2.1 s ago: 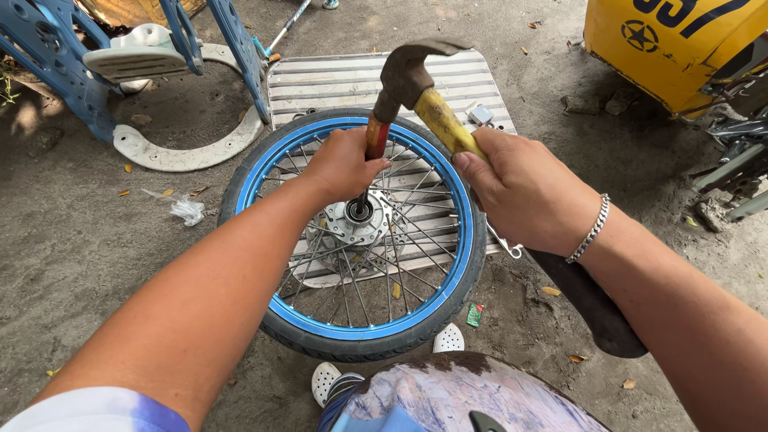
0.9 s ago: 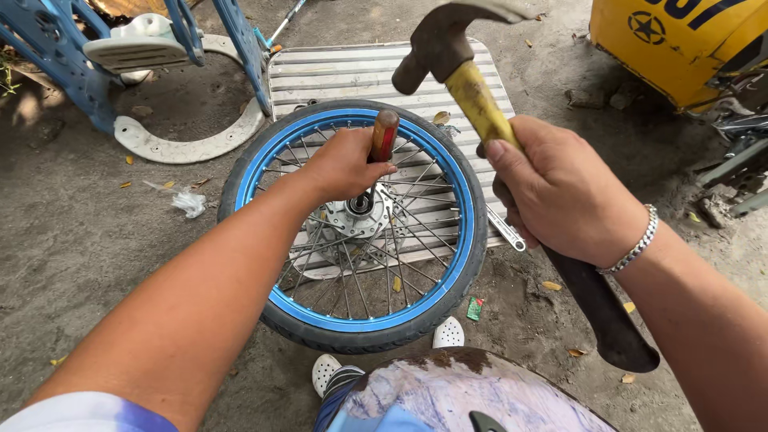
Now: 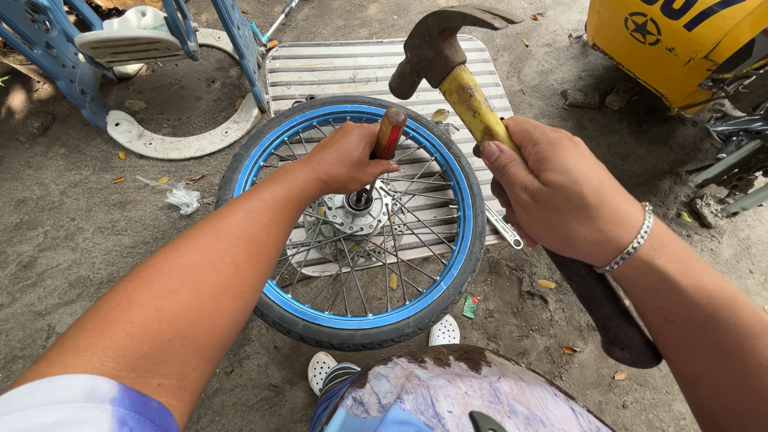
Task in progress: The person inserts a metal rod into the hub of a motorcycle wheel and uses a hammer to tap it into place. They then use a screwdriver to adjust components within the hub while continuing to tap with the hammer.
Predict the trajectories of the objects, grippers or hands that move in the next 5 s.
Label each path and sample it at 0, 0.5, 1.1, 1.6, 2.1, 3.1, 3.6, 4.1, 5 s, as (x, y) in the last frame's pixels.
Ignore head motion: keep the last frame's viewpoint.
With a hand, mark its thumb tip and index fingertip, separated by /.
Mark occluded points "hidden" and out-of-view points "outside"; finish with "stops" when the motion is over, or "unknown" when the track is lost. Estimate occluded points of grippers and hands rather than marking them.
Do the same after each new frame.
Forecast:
claw hammer with yellow and black handle: (494, 134) (590, 55) (525, 136) (497, 156) (496, 167) (494, 166) (466, 183) (435, 202) (474, 169)
red-handled screwdriver: (385, 146) (388, 149) (377, 141) (337, 157) (347, 167) (356, 176) (357, 174) (361, 166) (330, 146)
left hand: (396, 170)/(380, 159) (396, 172)/(382, 161) (395, 161)/(377, 150) (373, 167)/(350, 154) (368, 186)/(350, 178) (372, 190)/(360, 179) (372, 189)/(356, 180) (371, 188)/(361, 175) (350, 161)/(331, 151)
right hand: (481, 151)/(500, 182) (526, 25)/(513, 42) (513, 151)/(521, 184) (487, 167)/(497, 199) (484, 178)/(505, 212) (489, 181)/(503, 213) (471, 208)/(486, 217) (408, 202)/(438, 210) (466, 186)/(475, 203)

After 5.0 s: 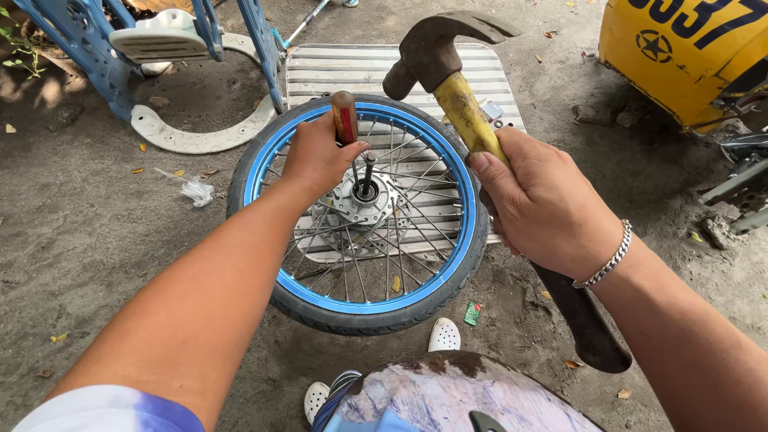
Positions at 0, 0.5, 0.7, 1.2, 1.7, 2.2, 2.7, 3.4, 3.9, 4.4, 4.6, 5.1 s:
claw hammer with yellow and black handle: (485, 144) (448, 125) (419, 71) (458, 94) (467, 26) (452, 61) (419, 53) (389, 62) (527, 50) (568, 85) (585, 80) (531, 88)
red-handled screwdriver: (348, 132) (344, 126) (343, 123) (339, 122) (333, 116) (337, 115) (341, 116) (342, 119) (352, 122) (375, 118) (381, 121) (393, 122)
left hand: (366, 147)/(348, 137) (362, 135)/(346, 125) (361, 132)/(344, 126) (355, 134)/(338, 131) (354, 123)/(335, 126) (359, 125)/(341, 126) (359, 127)/(343, 123) (361, 131)/(346, 121) (359, 140)/(351, 118) (385, 133)/(377, 107) (390, 135)/(381, 113) (400, 138)/(395, 102)
right hand: (477, 158)/(484, 178) (439, 133)/(461, 159) (417, 86)/(438, 112) outside/(351, 15) (451, 25)/(467, 68) (446, 73)/(465, 109) (421, 65)/(442, 94) (394, 65)/(404, 68) (513, 51)/(510, 85) (557, 89)/(557, 122) (572, 88)/(573, 119) (525, 94)/(530, 121)

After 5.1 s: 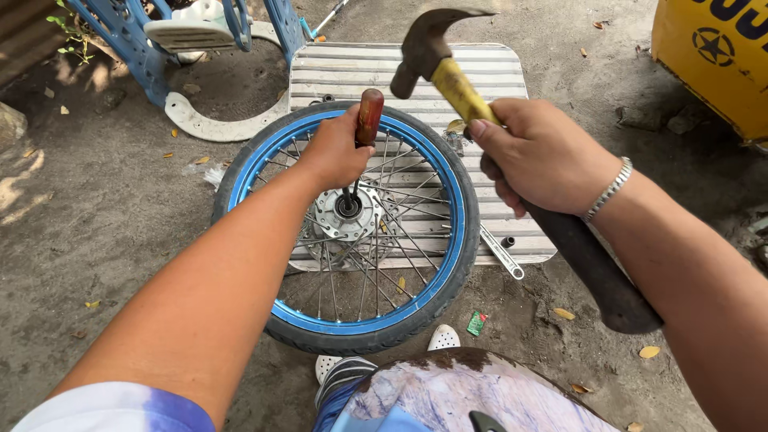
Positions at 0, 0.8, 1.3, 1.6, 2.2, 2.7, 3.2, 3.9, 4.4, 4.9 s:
claw hammer with yellow and black handle: (478, 115) (461, 115) (455, 111) (462, 94) (530, 51) (489, 109) (458, 116) (418, 100) (399, 83) (495, 87)
red-handled screwdriver: (366, 132) (366, 128) (370, 136) (370, 138) (354, 129) (337, 130) (336, 131) (334, 129) stops
left hand: (372, 150)/(370, 111) (367, 146)/(365, 110) (377, 156)/(372, 128) (378, 156)/(372, 144) (363, 147)/(357, 129) (353, 144)/(342, 133) (352, 144)/(340, 135) (351, 138)/(339, 130) stops
right hand: (470, 122)/(478, 152) (456, 122)/(464, 152) (445, 120)/(457, 150) (462, 108)/(464, 139) (524, 69)/(514, 100) (481, 116)/(486, 149) (447, 125)/(456, 155) (409, 104)/(431, 140) (394, 92)/(415, 122) outside

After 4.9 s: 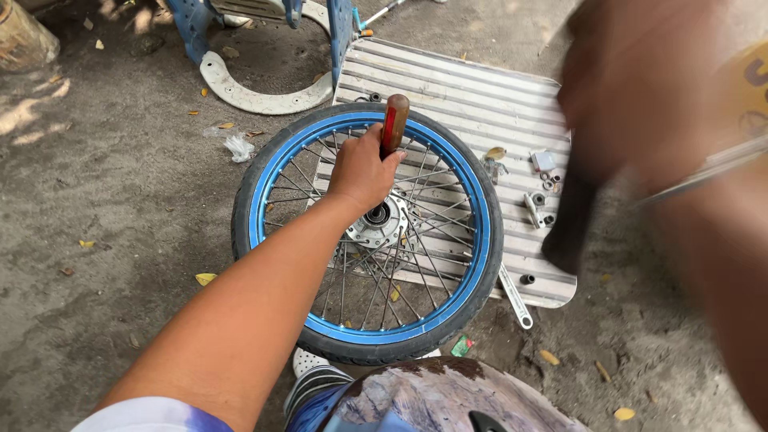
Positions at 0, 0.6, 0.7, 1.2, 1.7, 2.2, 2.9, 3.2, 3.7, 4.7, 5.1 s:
claw hammer with yellow and black handle: (588, 156) (580, 168) (568, 201) (548, 241) (515, 257) (463, 279) (410, 294) (488, 320) (507, 295) (419, 282) (650, 243)
red-handled screwdriver: (390, 139) (361, 160) (355, 193) (358, 207) (356, 204) (374, 207) (386, 207) (389, 208) (348, 195) (377, 199) (378, 195)
left hand: (402, 154)/(390, 145) (385, 173)/(372, 155) (381, 203)/(370, 196) (377, 217)/(368, 207) (375, 216)/(367, 210) (384, 221)/(375, 203) (388, 220)/(381, 201) (390, 219)/(383, 203) (365, 209)/(357, 199) (384, 216)/(376, 198) (383, 213)/(374, 199)
right hand: (564, 13)/(580, 14) (571, 171)/(569, 209) (562, 210)/(564, 242) (540, 247)/(553, 279) (504, 268)/(515, 301) (451, 296)/(459, 314) (386, 295)/(408, 303) (393, 307)/(414, 307) (487, 313)/(481, 326) (409, 300)/(429, 315) (464, 276)/(464, 302)

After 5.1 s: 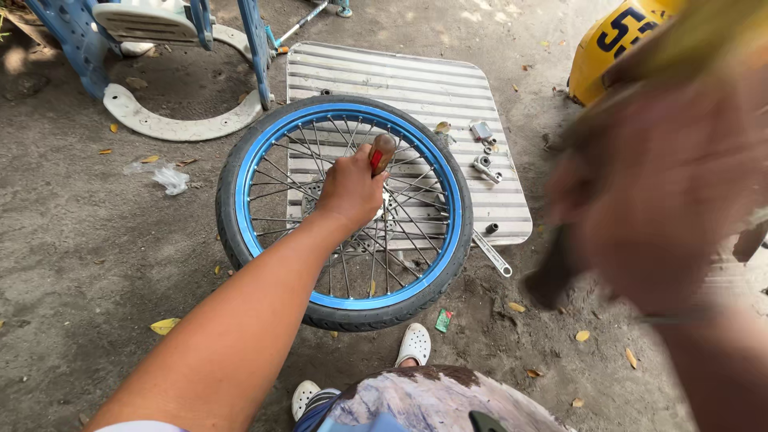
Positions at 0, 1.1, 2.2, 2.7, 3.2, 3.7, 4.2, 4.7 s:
claw hammer with yellow and black handle: (648, 84) (499, 139) (545, 161) (517, 165) (500, 166) (517, 141) (559, 156) (566, 153)
red-handled screwdriver: (378, 161) (364, 156) (373, 156) (393, 153) (393, 157) (402, 155) (383, 166) (332, 151)
left hand: (386, 176)/(374, 166) (379, 172)/(367, 161) (398, 167)/(379, 162) (409, 166)/(394, 162) (408, 168)/(398, 159) (408, 166)/(397, 153) (402, 181)/(381, 177) (354, 165)/(341, 153)
right hand: (510, 166)/(511, 191) (498, 172)/(503, 180) (534, 172)/(533, 194) (517, 175)/(522, 194) (505, 176)/(517, 196) (520, 159)/(526, 170) (554, 166)/(547, 191) (557, 160)/(551, 187)

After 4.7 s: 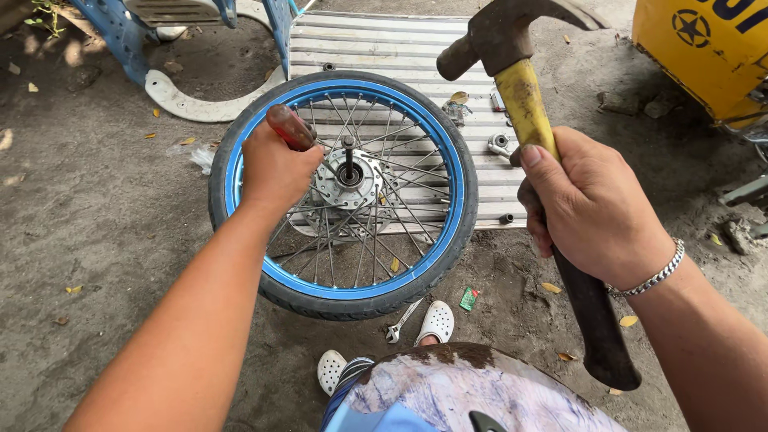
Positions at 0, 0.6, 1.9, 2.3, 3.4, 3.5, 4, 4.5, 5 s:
claw hammer with yellow and black handle: (536, 138) (500, 144) (297, 1) outside (383, 110) (359, 90) (312, 145) (315, 73) (447, 105)
red-handled screwdriver: (298, 136) (297, 130) (310, 119) (311, 123) (324, 112) (329, 111) (333, 107) (334, 109) (337, 102)
left hand: (323, 150)/(309, 138) (327, 135)/(305, 137) (327, 128)/(316, 127) (328, 126)/(315, 125) (342, 125)/(330, 114) (341, 124)/(331, 114) (342, 123)/(335, 111) (345, 124)/(339, 111) (354, 125)/(341, 108)
right hand: (524, 148)/(520, 180) (490, 155)/(493, 185) outside/(237, 5) (366, 30)/(394, 68) (373, 118)/(390, 148) (353, 106)/(376, 137) outside/(257, 22) (317, 54)/(334, 86) (437, 111)/(439, 154)

